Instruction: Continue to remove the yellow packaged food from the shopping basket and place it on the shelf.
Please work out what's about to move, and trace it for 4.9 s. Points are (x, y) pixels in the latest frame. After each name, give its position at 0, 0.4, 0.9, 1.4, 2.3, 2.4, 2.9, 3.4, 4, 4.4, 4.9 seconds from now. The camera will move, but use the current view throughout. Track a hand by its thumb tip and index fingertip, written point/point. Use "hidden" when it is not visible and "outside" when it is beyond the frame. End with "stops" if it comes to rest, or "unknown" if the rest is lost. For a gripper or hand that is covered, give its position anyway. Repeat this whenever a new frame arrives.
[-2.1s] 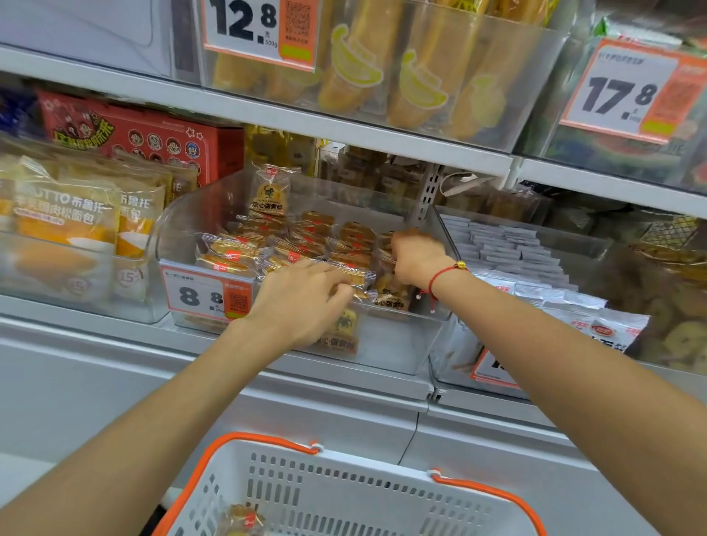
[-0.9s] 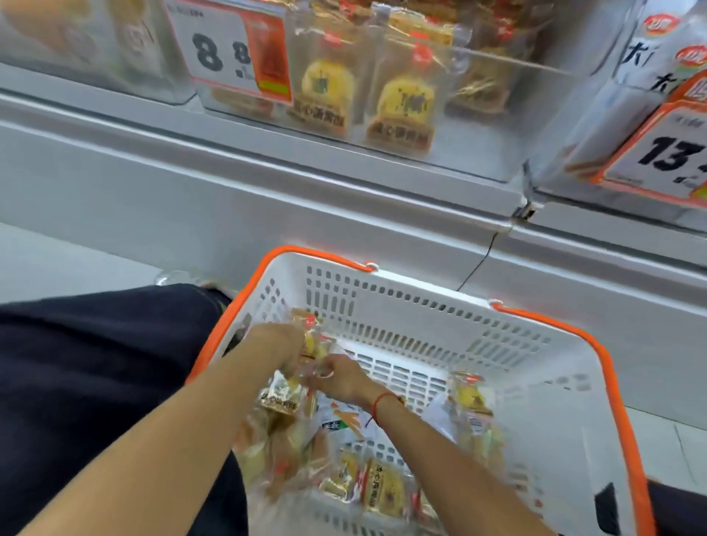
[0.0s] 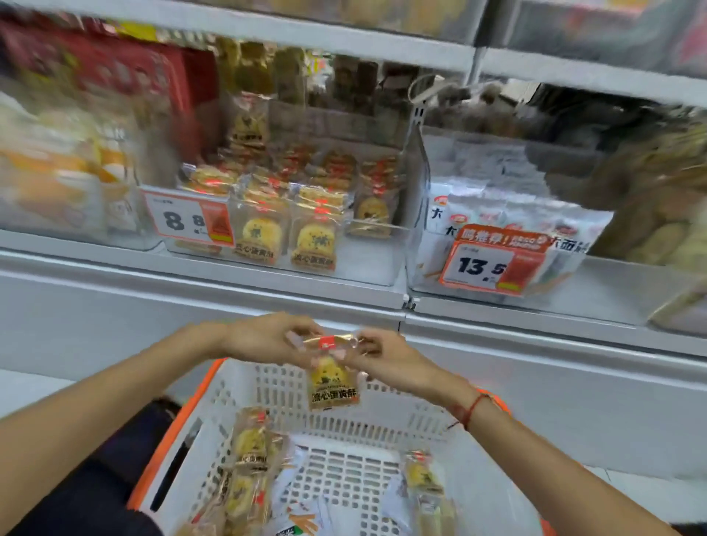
yellow pastry in clear wrapper: (331, 374) (356, 294) (374, 174) (366, 212) (365, 222) stops
yellow pastry in clear wrapper: (252, 440) (252, 440) (252, 440) (252, 440) (252, 440) (252, 440) (252, 440) (261, 464) (304, 365) (346, 289) (373, 179)
left hand: (324, 365)/(330, 349) (344, 275)/(341, 297) (335, 170)/(332, 205) (317, 186)/(308, 218) (317, 186)/(325, 177) (300, 186)/(307, 181) (257, 377)/(270, 373) (254, 440)/(261, 416) (291, 365)/(294, 333) (336, 276)/(336, 271) (310, 195)/(309, 212)
right hand: (334, 350)/(338, 353) (361, 279)/(369, 228) (382, 168)/(392, 151) (372, 192)/(370, 180) (376, 202)/(357, 185) (370, 204)/(345, 181) (298, 403)/(289, 396) (263, 444)/(259, 447) (314, 354)/(324, 354) (344, 277)/(347, 250) (379, 176)/(395, 165)

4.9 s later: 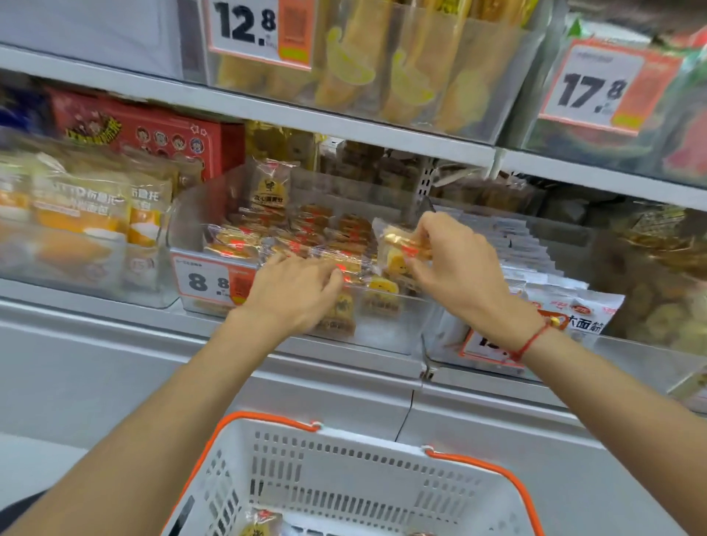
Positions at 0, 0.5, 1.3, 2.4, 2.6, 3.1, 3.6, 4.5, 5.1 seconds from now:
yellow pastry in clear wrapper: (398, 252) (385, 302) (386, 302) (386, 302) (386, 302) (386, 302) (386, 302) hidden hidden
yellow pastry in clear wrapper: (257, 525) (257, 525) (257, 525) outside (309, 511) (373, 343) (394, 267) (383, 315) (385, 317)
left hand: (337, 264)/(332, 278) (334, 264)/(330, 279) (299, 357)/(298, 357) (265, 534)/(262, 535) (304, 485)/(297, 493) (324, 238)/(334, 260) (338, 266)/(318, 294) (336, 272)/(342, 270) (321, 308)/(315, 316)
right hand: (406, 251)/(422, 242) (396, 263)/(394, 264) (384, 329)/(383, 326) outside (321, 476)/(318, 486) (375, 340)/(370, 308) (395, 263)/(400, 247) (388, 293)/(380, 289) (357, 350)/(350, 344)

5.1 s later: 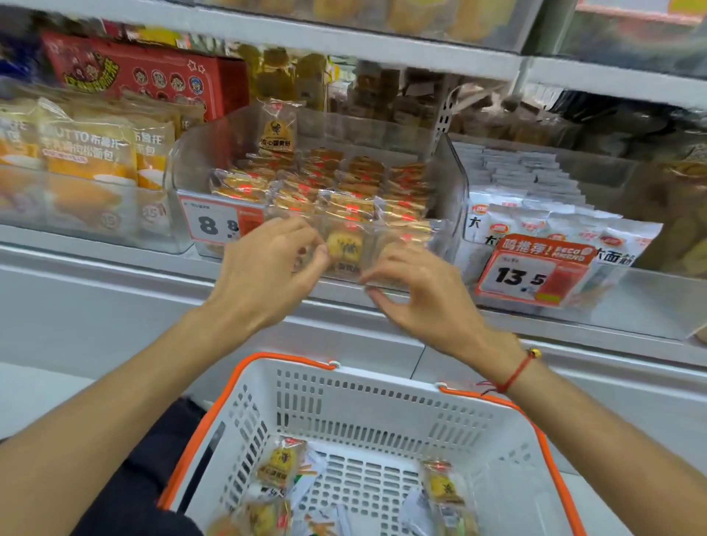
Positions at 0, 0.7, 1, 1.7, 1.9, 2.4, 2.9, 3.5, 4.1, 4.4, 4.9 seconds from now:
yellow pastry in clear wrapper: (282, 462) (282, 462) (291, 442) (347, 362) (336, 292) (301, 154) (265, 124) (269, 127) stops
left hand: (329, 242)/(325, 254) (268, 477)/(254, 490) (274, 485)/(283, 477) (326, 355)/(323, 366) (314, 275)/(313, 279) (233, 132)/(238, 115) (227, 163)/(220, 156) (234, 160)/(226, 152) (233, 162)/(229, 151) (272, 216)/(270, 199) (297, 411)/(294, 396)
right hand: (367, 287)/(360, 281) (305, 472)/(313, 452) (297, 471)/(299, 483) (359, 368)/(367, 375) (348, 314)/(362, 301) (309, 161)/(332, 166) (267, 130)/(277, 137) (267, 137)/(280, 138) (257, 163)/(274, 147) (282, 241)/(291, 230) (349, 442)/(344, 440)

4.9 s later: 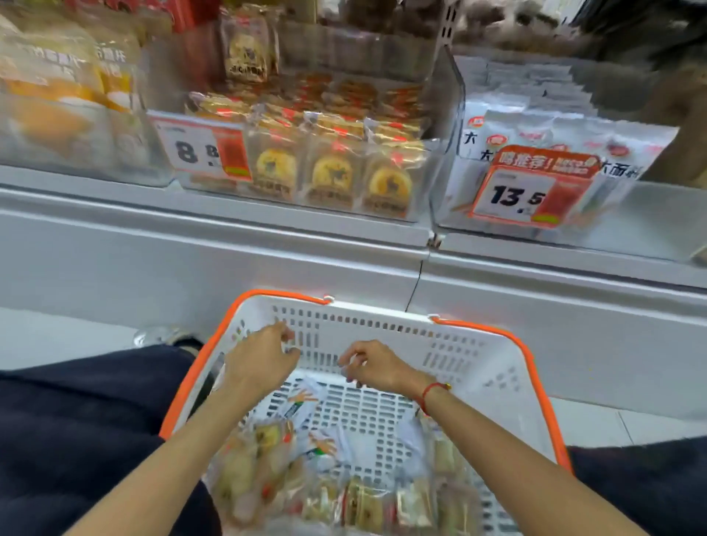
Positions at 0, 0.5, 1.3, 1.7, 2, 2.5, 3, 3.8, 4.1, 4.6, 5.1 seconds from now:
yellow pastry in clear wrapper: (368, 506) (368, 506) (367, 420) (321, 256) (279, 130) (263, 49) (244, 49) (237, 61) (236, 55) stops
left hand: (294, 341)/(291, 328) (345, 473)/(353, 470) (353, 411)/(353, 397) (299, 244)/(313, 244) (256, 137)/(274, 125) (176, 60)/(186, 36) (170, 76)/(142, 28) (173, 73)/(142, 26) (169, 70)/(139, 15) (264, 170)/(272, 157) (341, 378)/(341, 367)
right hand: (345, 368)/(340, 366) (379, 487)/(376, 475) (372, 400)/(362, 384) (333, 260)/(333, 243) (295, 150)/(304, 141) (279, 51)/(288, 63) (251, 56)/(257, 59) (240, 66)/(253, 76) (254, 66)/(257, 51) (327, 172)/(317, 165) (407, 399)/(407, 406)

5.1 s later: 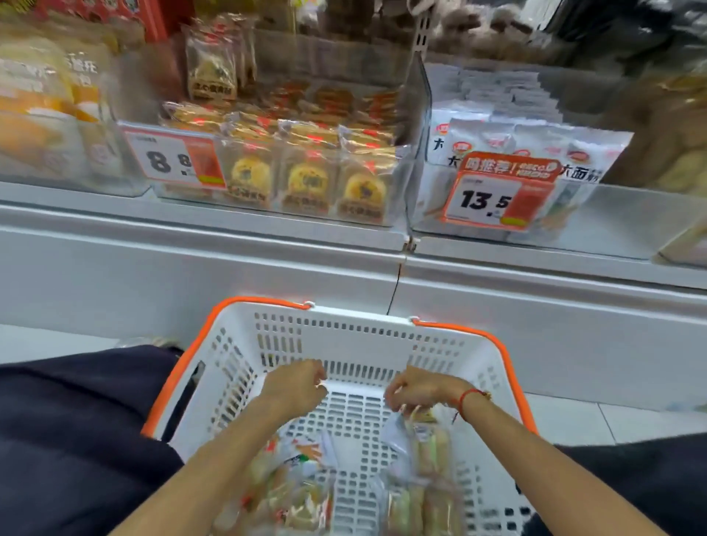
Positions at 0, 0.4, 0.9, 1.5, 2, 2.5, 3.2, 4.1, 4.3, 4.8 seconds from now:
yellow pastry in clear wrapper: (431, 448) (431, 448) (411, 424) (330, 295) (350, 285) (327, 254) (237, 53) (199, 65) stops
left hand: (324, 383)/(324, 372) (392, 454)/(388, 447) (404, 431)/(399, 425) (341, 282)/(324, 302) (346, 253)/(345, 275) (319, 250)/(309, 247) (192, 26)/(204, 128) (120, 92)/(99, 29) (121, 93)/(102, 31) (147, 88)/(107, 23)
right hand: (389, 401)/(390, 408) (437, 439)/(432, 413) (415, 431)/(423, 418) (333, 290)/(356, 268) (341, 293)/(335, 290) (347, 252)/(323, 251) (263, 79)/(281, 61) (200, 70)/(230, 63) (198, 74)/(233, 78) (226, 90)/(235, 50)

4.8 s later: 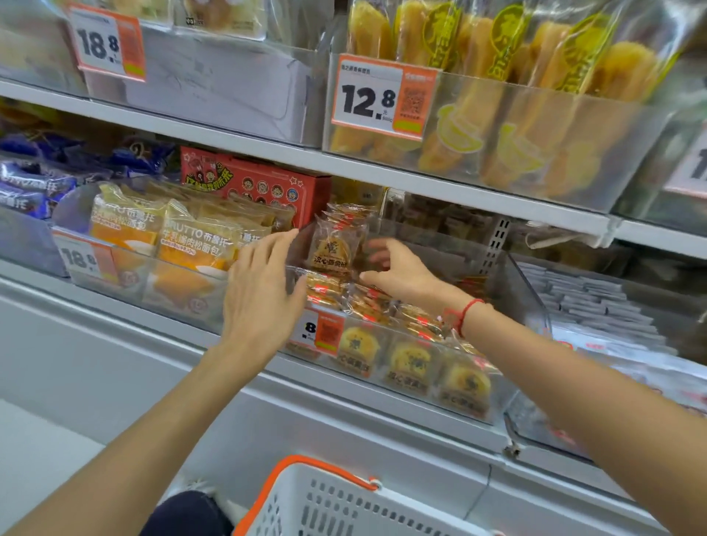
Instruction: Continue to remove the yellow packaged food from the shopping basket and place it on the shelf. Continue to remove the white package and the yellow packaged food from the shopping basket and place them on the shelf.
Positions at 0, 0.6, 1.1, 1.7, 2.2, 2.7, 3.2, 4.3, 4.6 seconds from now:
white snack packet: outside outside outside outside (555, 506) outside outside outside outside
left hand: (305, 273)/(293, 227) outside outside outside (518, 474)/(515, 466) outside outside/(679, 361) outside outside
right hand: (358, 275)/(368, 244) outside outside outside (548, 499)/(530, 499) outside outside outside outside

